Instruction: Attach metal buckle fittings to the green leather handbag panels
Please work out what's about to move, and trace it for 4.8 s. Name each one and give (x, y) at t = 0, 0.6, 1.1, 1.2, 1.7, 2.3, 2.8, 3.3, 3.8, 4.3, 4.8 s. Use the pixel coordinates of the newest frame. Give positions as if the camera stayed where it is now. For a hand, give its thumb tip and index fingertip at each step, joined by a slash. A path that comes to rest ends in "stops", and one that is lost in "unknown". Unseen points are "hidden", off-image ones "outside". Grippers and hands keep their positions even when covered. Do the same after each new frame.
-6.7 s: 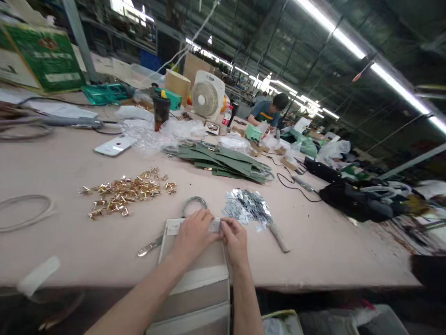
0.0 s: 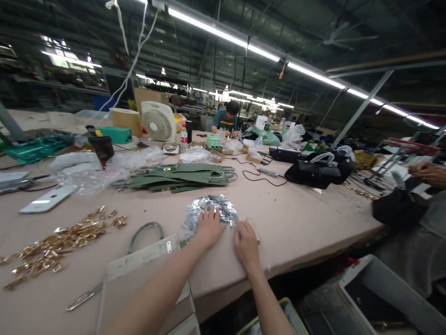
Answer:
handbag panel with beige lining and green handle: (146, 302) (146, 302) (146, 312) (146, 313) (147, 323) (132, 305) (112, 324) (119, 325) (132, 312) (133, 316) (135, 309)
small silver backing plate: (169, 247) hidden hidden hidden (171, 246) (164, 243) (158, 244) stops
small silver backing plate: hidden hidden hidden hidden hidden hidden hidden hidden hidden (199, 218) (217, 221)
left hand: (224, 224)/(218, 209) (179, 222)/(181, 204) unknown

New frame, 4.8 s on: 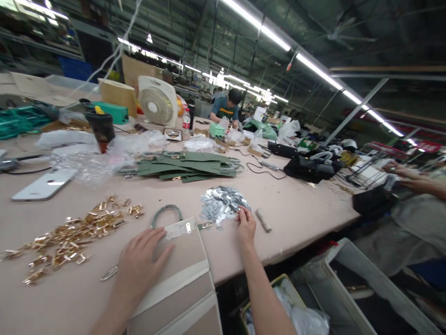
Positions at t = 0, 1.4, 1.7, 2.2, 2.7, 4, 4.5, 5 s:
handbag panel with beige lining and green handle: (178, 290) (176, 302) (177, 304) (175, 304) (177, 299) (180, 301) (176, 305) (166, 311)
small silver backing plate: (241, 210) (209, 226) (175, 230) (170, 233) (171, 231) (174, 235) stops
small silver backing plate: hidden hidden hidden hidden hidden (222, 214) (221, 210) (153, 237)
left hand: (171, 245)/(167, 232) (171, 249)/(166, 234) (172, 249)/(168, 234) (172, 247)/(167, 232) (171, 247)/(167, 231) (161, 250)/(150, 232) (145, 253)/(147, 244) (145, 250)/(146, 247)
right hand: (243, 210)/(239, 208) (209, 228)/(210, 226) (174, 231)/(173, 232) (169, 236)/(168, 237) (171, 235)/(166, 235) (219, 217)/(219, 213) (217, 214)/(218, 210) (148, 237)/(146, 238)

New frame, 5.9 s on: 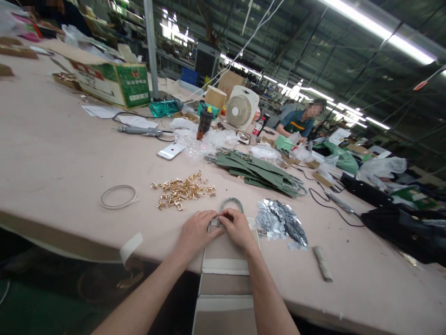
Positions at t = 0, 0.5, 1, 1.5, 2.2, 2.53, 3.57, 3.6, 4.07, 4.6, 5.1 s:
handbag panel with beige lining and green handle: (226, 281) (224, 280) (235, 277) (237, 274) (236, 276) (237, 275) (235, 274) (235, 275) (236, 275) (235, 276) (236, 287)
tape-wrapped metal pressing tool: (322, 263) (322, 263) (322, 263) (322, 257) (265, 230) (262, 232) (255, 215) (255, 215) (263, 218) (256, 224) (260, 229)
left hand: (221, 228)/(219, 215) (219, 228)/(219, 215) (223, 229)/(220, 212) (245, 239)/(253, 228) (251, 240)/(256, 231) (249, 238)/(255, 231) (254, 245)/(251, 220) (254, 245)/(252, 219) (253, 244)/(251, 221) (252, 241)/(253, 221) (240, 230)/(243, 221)
right hand: (221, 218)/(218, 218) (219, 218)/(216, 218) (264, 227)/(263, 218) (323, 256)/(324, 254) (288, 222)/(279, 231) (280, 222)/(270, 233) (265, 197)/(258, 208) (263, 198)/(257, 209) (274, 207)/(266, 219) (267, 213)/(258, 224) (279, 223)/(266, 227)

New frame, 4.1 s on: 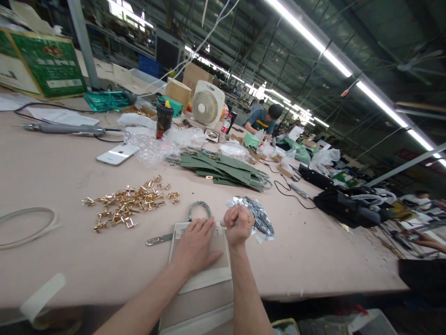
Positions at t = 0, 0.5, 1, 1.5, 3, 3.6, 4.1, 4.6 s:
handbag panel with beige lining and green handle: (201, 291) (200, 293) (199, 307) (191, 300) (222, 258) (198, 286) hidden hidden
tape-wrapped metal pressing tool: (229, 221) (223, 228) (230, 235) (218, 233) (215, 225) (217, 225) (226, 223) (235, 221)
left hand: (220, 250)/(218, 225) (218, 248)/(219, 225) (204, 239)/(207, 228) (201, 236)/(206, 232) (201, 234)/(205, 231) (202, 234)/(207, 228) unknown
right hand: (237, 209)/(230, 222) (231, 216)/(223, 229) (243, 224)/(231, 230) (239, 219)/(227, 228) (223, 212)/(210, 221) (228, 208)/(217, 219) (221, 202)/(208, 212) (249, 203)/(234, 212)

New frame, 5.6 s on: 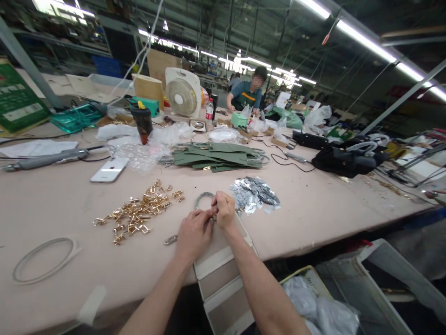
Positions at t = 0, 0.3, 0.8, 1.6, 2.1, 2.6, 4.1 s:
tape-wrapped metal pressing tool: (216, 209) (216, 210) (212, 207) (214, 210) (219, 213) (213, 220) (207, 217)
right hand: (219, 193)/(213, 206) (221, 189)/(216, 202) (213, 183)/(211, 195) (218, 191)/(216, 205) (228, 196)/(223, 209) (219, 203)/(215, 217) (210, 200)/(208, 213)

